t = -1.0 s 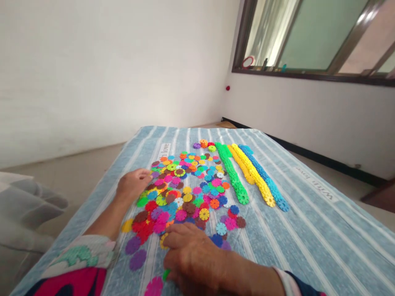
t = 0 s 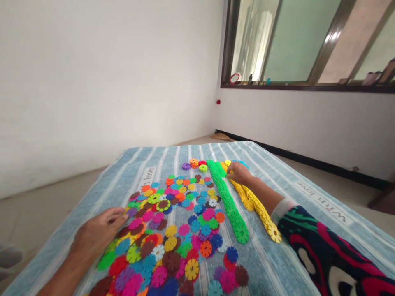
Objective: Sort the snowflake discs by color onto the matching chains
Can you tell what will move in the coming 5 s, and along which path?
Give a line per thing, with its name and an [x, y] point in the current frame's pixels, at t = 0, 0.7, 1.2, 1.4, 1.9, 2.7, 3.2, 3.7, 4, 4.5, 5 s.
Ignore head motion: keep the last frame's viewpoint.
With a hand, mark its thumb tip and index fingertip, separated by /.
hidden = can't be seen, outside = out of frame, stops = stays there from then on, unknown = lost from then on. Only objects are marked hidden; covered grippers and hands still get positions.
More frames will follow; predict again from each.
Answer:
right hand: [228, 177]/[227, 177] [224, 177]/[223, 175] [223, 176]/[222, 174] [225, 173]/[223, 171] [229, 173]/[228, 175] [224, 179]/[225, 176] [224, 179]/[225, 177] [228, 178]/[228, 177] [221, 190]/[220, 190] [198, 251]/[199, 257] [190, 263]/[190, 261]

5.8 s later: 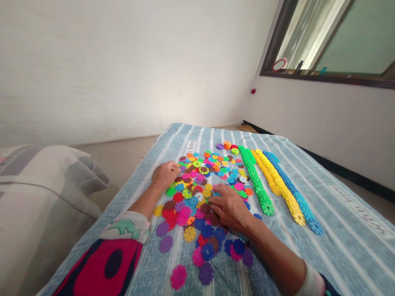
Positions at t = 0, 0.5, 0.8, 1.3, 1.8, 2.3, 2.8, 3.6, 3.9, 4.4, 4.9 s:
green snowflake disc: [219, 200] [219, 200] [219, 200] [219, 200] [219, 200] [219, 206] [221, 202] [220, 199] [230, 188] [244, 173] [255, 160]
right hand: [213, 205]/[212, 208] [214, 199]/[216, 201] [215, 199]/[217, 198] [223, 190]/[222, 197] [221, 205]/[222, 204] [220, 209]/[223, 208] [223, 204]/[224, 203] [222, 201]/[223, 203] [222, 201]/[221, 204] [247, 176]/[243, 177] [260, 161]/[252, 160]

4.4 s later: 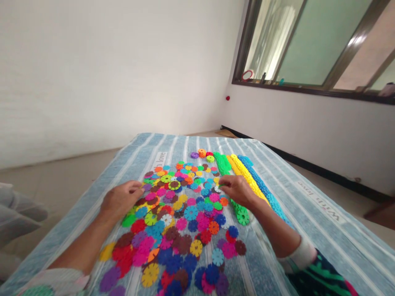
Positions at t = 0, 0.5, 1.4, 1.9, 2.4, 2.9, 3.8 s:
green snowflake disc: [218, 186] [231, 168] [230, 166] [229, 169] stops
right hand: [223, 188]/[219, 190] [236, 169]/[229, 168] [234, 166]/[228, 164] [236, 166]/[233, 167] [207, 208]/[207, 216] [210, 206]/[210, 212] [186, 224]/[190, 218]

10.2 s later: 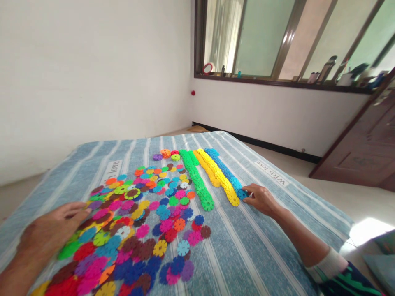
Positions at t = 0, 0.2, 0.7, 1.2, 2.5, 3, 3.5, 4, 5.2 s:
right hand: [245, 199]/[241, 192] [246, 199]/[241, 191] [245, 198]/[242, 192] [231, 199]/[229, 200] [176, 236]/[180, 237] [164, 258]/[164, 255] [167, 254]/[170, 252] [181, 218]/[182, 223] [178, 206]/[175, 209]

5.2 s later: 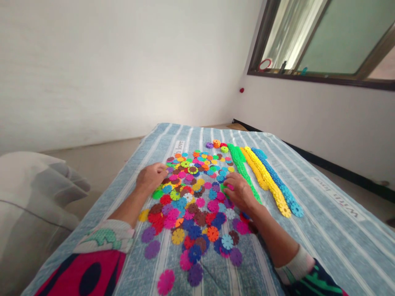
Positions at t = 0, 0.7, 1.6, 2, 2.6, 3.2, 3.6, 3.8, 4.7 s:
green snowflake disc: [223, 187] [223, 187] [225, 187] [224, 186] [233, 176] [244, 158] stops
right hand: [226, 188]/[223, 189] [231, 188]/[230, 192] [229, 196]/[230, 199] [228, 192]/[233, 201] [236, 177]/[237, 184] [246, 158]/[246, 163] [246, 159]/[244, 159] [248, 157]/[247, 159] [216, 196]/[219, 197]

